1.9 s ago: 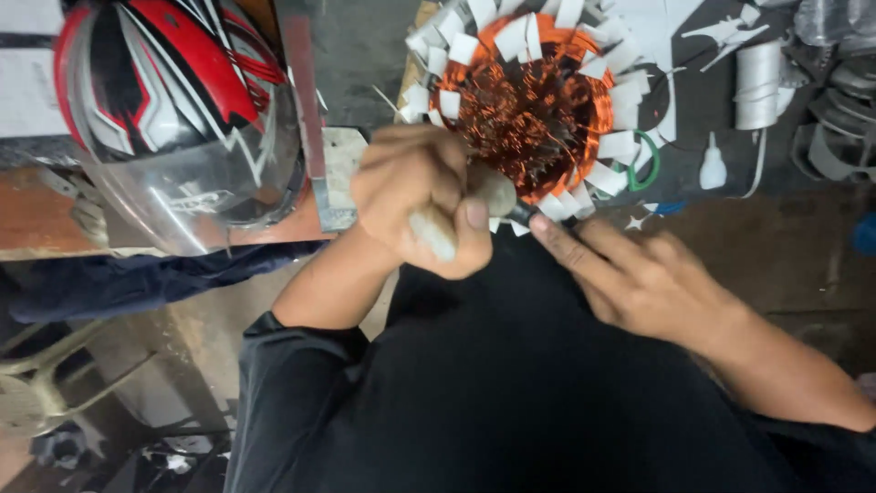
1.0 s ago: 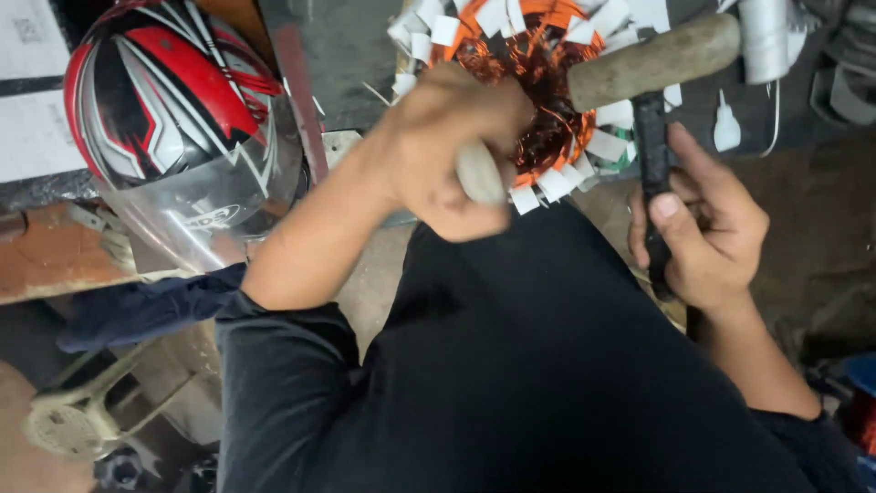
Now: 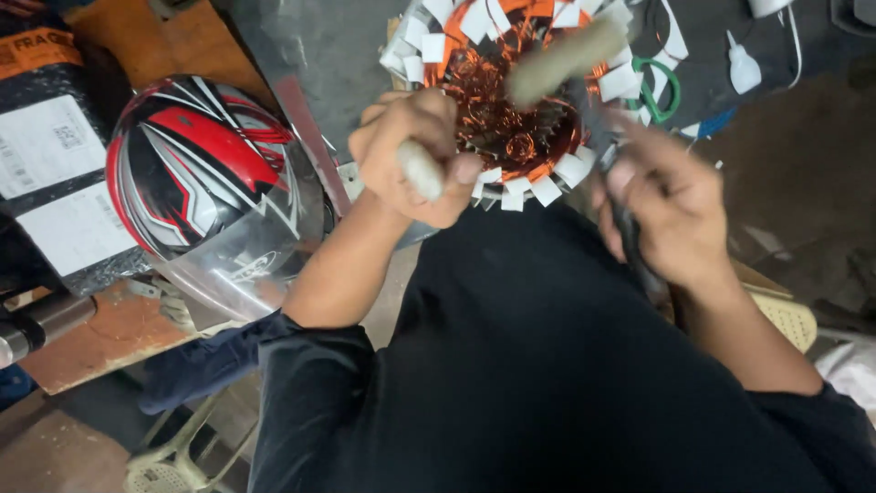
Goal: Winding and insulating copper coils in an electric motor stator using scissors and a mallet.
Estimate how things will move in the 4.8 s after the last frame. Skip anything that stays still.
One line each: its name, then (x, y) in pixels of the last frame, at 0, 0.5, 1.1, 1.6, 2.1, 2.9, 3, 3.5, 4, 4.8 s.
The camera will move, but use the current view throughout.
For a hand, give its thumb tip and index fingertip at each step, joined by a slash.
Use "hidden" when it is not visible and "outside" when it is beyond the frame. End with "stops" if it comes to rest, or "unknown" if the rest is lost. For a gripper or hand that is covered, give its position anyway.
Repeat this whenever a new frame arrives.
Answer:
mallet with beige head and black handle: (594, 120) (502, 142) (501, 170) (726, 22) (555, 23) stops
off-white tapered wedge tool: (418, 167) (406, 166) (403, 148) (140, 431) (387, 186) (357, 147) (350, 131) (359, 139) (349, 151) (347, 176)
left hand: (479, 156)/(451, 155) (459, 162)/(441, 154) (440, 162)/(427, 135) (305, 334)/(281, 292) (405, 178)/(398, 150) (385, 137)/(378, 109) (374, 119)/(374, 93) (382, 120)/(381, 93) (370, 132)/(371, 108) (364, 159)/(364, 133)
right hand: (620, 178)/(618, 115) (550, 210)/(533, 148) (553, 215)/(524, 178) (709, 70)/(736, 17) (470, 173)/(473, 165) (523, 152)/(483, 143) (516, 129)/(495, 140) (449, 127)/(438, 95) (443, 102)/(461, 92) (508, 123)/(507, 131)

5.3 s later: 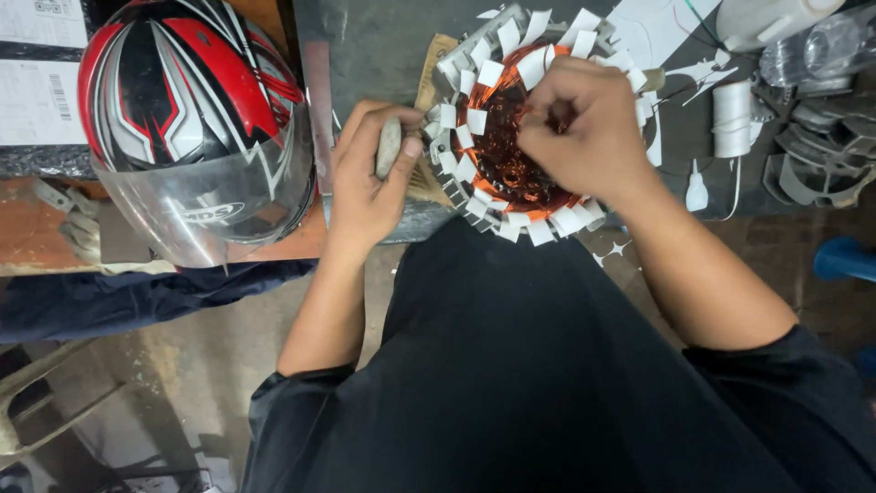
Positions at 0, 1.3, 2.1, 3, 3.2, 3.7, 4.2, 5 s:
off-white tapered wedge tool: (387, 147) (448, 91) (448, 90) (455, 112) (461, 112) (467, 106) (457, 120) (408, 142)
left hand: (415, 134)/(420, 116) (478, 87)/(513, 56) (470, 86)/(511, 74) (442, 114)/(494, 78) (447, 116)/(498, 81) (457, 106)/(502, 70) (450, 116)/(490, 88) (408, 141)/(441, 110)
right hand: (530, 108)/(540, 118) (509, 115)/(538, 86) (532, 141)/(542, 84) (545, 132)/(555, 125) (513, 119)/(541, 113) (541, 178)/(548, 185) (611, 124)/(573, 96) (565, 154)/(511, 146)

